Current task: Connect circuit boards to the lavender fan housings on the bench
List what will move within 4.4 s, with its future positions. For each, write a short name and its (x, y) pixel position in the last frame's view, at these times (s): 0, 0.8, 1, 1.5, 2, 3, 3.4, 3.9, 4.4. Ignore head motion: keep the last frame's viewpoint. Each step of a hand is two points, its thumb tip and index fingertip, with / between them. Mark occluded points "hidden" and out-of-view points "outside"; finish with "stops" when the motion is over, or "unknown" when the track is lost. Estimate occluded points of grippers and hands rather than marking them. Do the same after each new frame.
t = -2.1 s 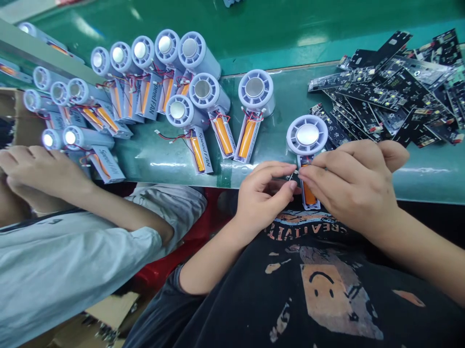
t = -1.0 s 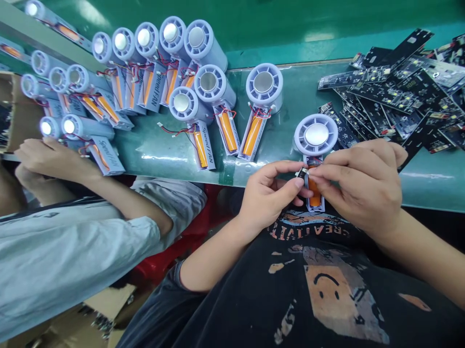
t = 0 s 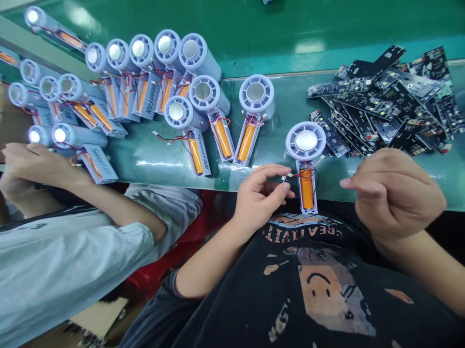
black circuit board: (286, 180) (290, 174) (294, 174) (291, 175) (291, 174) (296, 178) (299, 179) (301, 179) (294, 178)
left hand: (292, 184)/(289, 174) (294, 180)/(294, 159) (295, 180)/(297, 164) (297, 173)/(295, 176) (299, 180)/(291, 171) (300, 183)/(300, 176) (306, 187)/(302, 175) (306, 186)/(305, 177) (305, 187)/(303, 169)

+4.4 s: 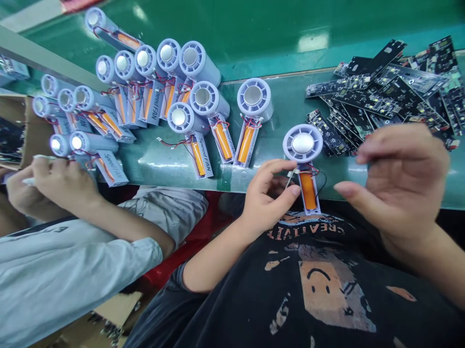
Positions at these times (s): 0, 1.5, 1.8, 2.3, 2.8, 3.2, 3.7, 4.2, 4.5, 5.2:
lavender fan housing: (305, 162) (299, 161) (294, 162) (294, 162) (294, 162) (303, 157) (297, 160) (292, 166) (294, 166) (293, 170)
black circuit board: (291, 179) (317, 188) (313, 181) (314, 174) (319, 178) (331, 185) (317, 180) (316, 181) (313, 178) (330, 178)
left hand: (302, 188)/(300, 170) (292, 172)/(294, 174) (284, 166)/(283, 175) (280, 179)/(290, 171) (284, 176)/(292, 165) (298, 185)/(297, 176) (278, 167)/(300, 152) (297, 172)/(303, 164) (305, 180)/(311, 171) (308, 178)/(308, 169)

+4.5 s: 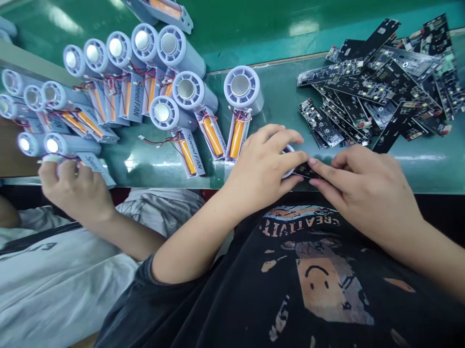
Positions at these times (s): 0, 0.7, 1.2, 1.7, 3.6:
lavender fan housing: (288, 159) (287, 164) (289, 167) (383, 132) outside
black circuit board: (307, 171) (324, 170) (310, 170) (429, 155) outside
lavender fan housing: (158, 9) (158, 9) (158, 9) (158, 9) (315, 104)
left hand: (300, 174)/(305, 164) (302, 171)/(302, 162) (304, 180)/(317, 129) (258, 174)/(247, 129) (338, 188)/(343, 178)
right hand: (315, 178)/(306, 166) (318, 191)/(319, 172) (316, 178)/(313, 173) (400, 171)/(416, 164) (463, 128)/outside

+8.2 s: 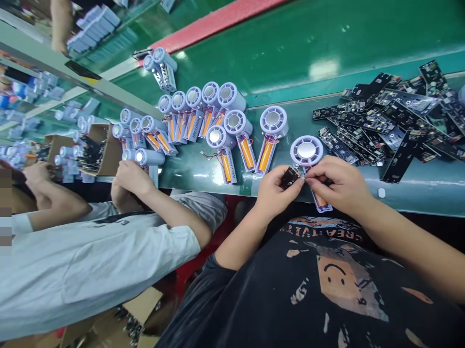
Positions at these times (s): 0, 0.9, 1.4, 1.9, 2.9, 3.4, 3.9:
black circuit board: (291, 178) (279, 186) (305, 181) (306, 174) (285, 180) (295, 184) (295, 177)
left hand: (304, 182)/(295, 179) (278, 177)/(269, 168) (300, 187)/(298, 176) (298, 182)/(302, 169) (288, 185)/(294, 173) (297, 186)/(306, 174) (299, 179)/(301, 171)

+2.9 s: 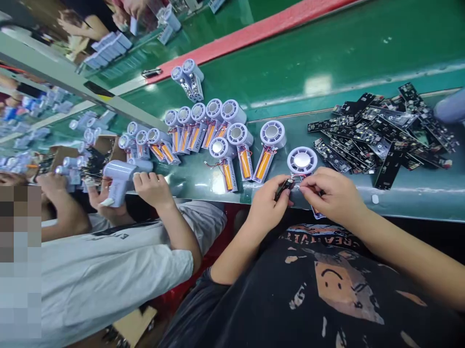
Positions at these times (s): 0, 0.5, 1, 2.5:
black circuit board: (284, 188) (293, 191) (293, 185) (289, 182)
left hand: (287, 192)/(293, 181) (296, 193)/(304, 182) (297, 186)/(299, 179) (295, 184)/(293, 175)

